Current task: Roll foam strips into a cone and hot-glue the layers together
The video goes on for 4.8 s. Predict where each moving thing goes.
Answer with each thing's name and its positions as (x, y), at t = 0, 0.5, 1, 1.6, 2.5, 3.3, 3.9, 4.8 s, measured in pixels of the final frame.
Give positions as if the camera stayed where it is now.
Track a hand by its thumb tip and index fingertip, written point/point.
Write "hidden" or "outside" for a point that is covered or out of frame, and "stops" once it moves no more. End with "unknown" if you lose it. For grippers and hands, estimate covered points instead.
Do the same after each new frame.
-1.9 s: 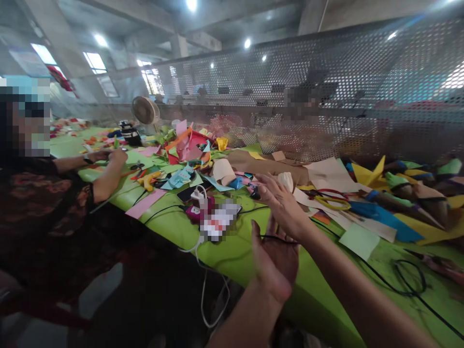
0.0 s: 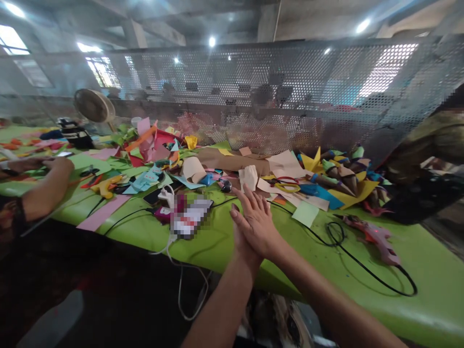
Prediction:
brown foam cone with peach swirl top: (247, 215) (251, 215) (251, 215) (252, 211) (260, 211) (261, 204) (264, 208) (264, 209)
thin dark brown foam strip: hidden hidden hidden (250, 216) (279, 205) (268, 210) stops
left hand: (237, 205)/(247, 187) (244, 200)/(257, 182) (248, 205)/(259, 190) (243, 203)/(265, 193) (262, 217)/(255, 210) (267, 215)/(264, 211) (264, 205)/(266, 212) (264, 206)/(265, 214)
right hand: (231, 207)/(234, 187) (238, 193)/(243, 175) (239, 194)/(243, 175) (255, 217)/(249, 215) (282, 207)/(281, 208) (274, 211)/(274, 214) stops

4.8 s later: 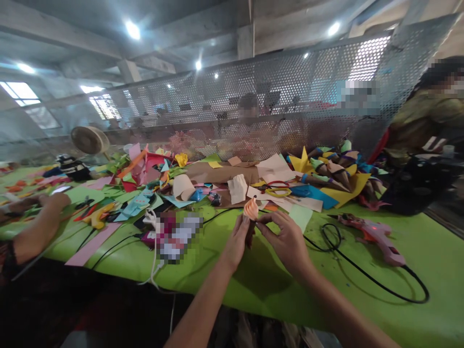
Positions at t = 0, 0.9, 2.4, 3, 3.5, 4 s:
thin dark brown foam strip: (255, 221) (255, 224) (255, 225) (259, 229) (252, 223) (246, 217)
left hand: (249, 217)/(253, 225) (248, 216)/(258, 221) (247, 216)/(260, 226) (249, 217)/(263, 223) unknown
right hand: (259, 222)/(259, 224) (257, 224)/(261, 225) (256, 225)/(264, 227) (255, 221)/(265, 229) (220, 237)/(214, 232) unknown

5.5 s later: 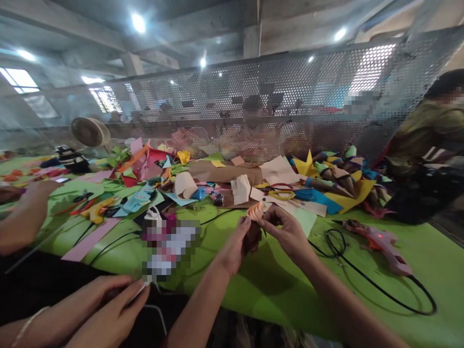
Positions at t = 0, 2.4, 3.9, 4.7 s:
brown foam cone with peach swirl top: (254, 225) (256, 225) (251, 214) (250, 213)
right hand: (257, 218)/(266, 223) (258, 220)/(267, 223) (253, 249)/(251, 237) (256, 250)/(254, 239)

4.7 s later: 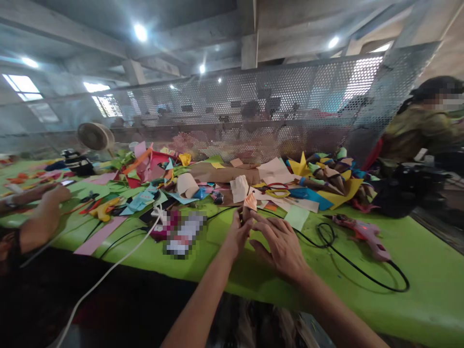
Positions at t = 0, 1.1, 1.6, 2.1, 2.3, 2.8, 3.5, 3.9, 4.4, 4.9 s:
brown foam cone with peach swirl top: (248, 208) (253, 217) (254, 220) (254, 220) (253, 217) (253, 217) (252, 219) (253, 220) (252, 220) (249, 218)
left hand: (257, 218)/(248, 210) (257, 221)/(253, 220) (256, 223)/(254, 223) (257, 224)/(253, 221) (257, 223)/(253, 221) (254, 221)/(252, 221) (253, 222)/(253, 220) (250, 220)/(251, 218) (249, 219)/(250, 218) unknown

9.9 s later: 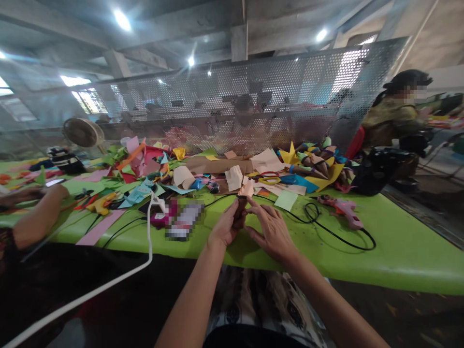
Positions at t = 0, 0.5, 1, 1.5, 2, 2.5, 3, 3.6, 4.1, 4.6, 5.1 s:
left hand: (240, 198)/(245, 200) (240, 198)/(246, 201) (240, 198)/(245, 202) (247, 202)/(245, 202) (247, 203)/(243, 198) (251, 206)/(244, 199) (251, 209)/(246, 197) (249, 205)/(242, 198) (244, 201)/(240, 198) (239, 195)/(242, 205) (239, 200)/(238, 203)
right hand: (248, 226)/(246, 215) (248, 225)/(246, 215) (248, 226)/(246, 215) (248, 227)/(245, 216) (248, 226)/(247, 215) (249, 226)/(247, 215) (256, 225)/(247, 213) (256, 226)/(246, 214) (256, 225)/(246, 215) (260, 219)/(256, 210) (271, 210)/(266, 203)

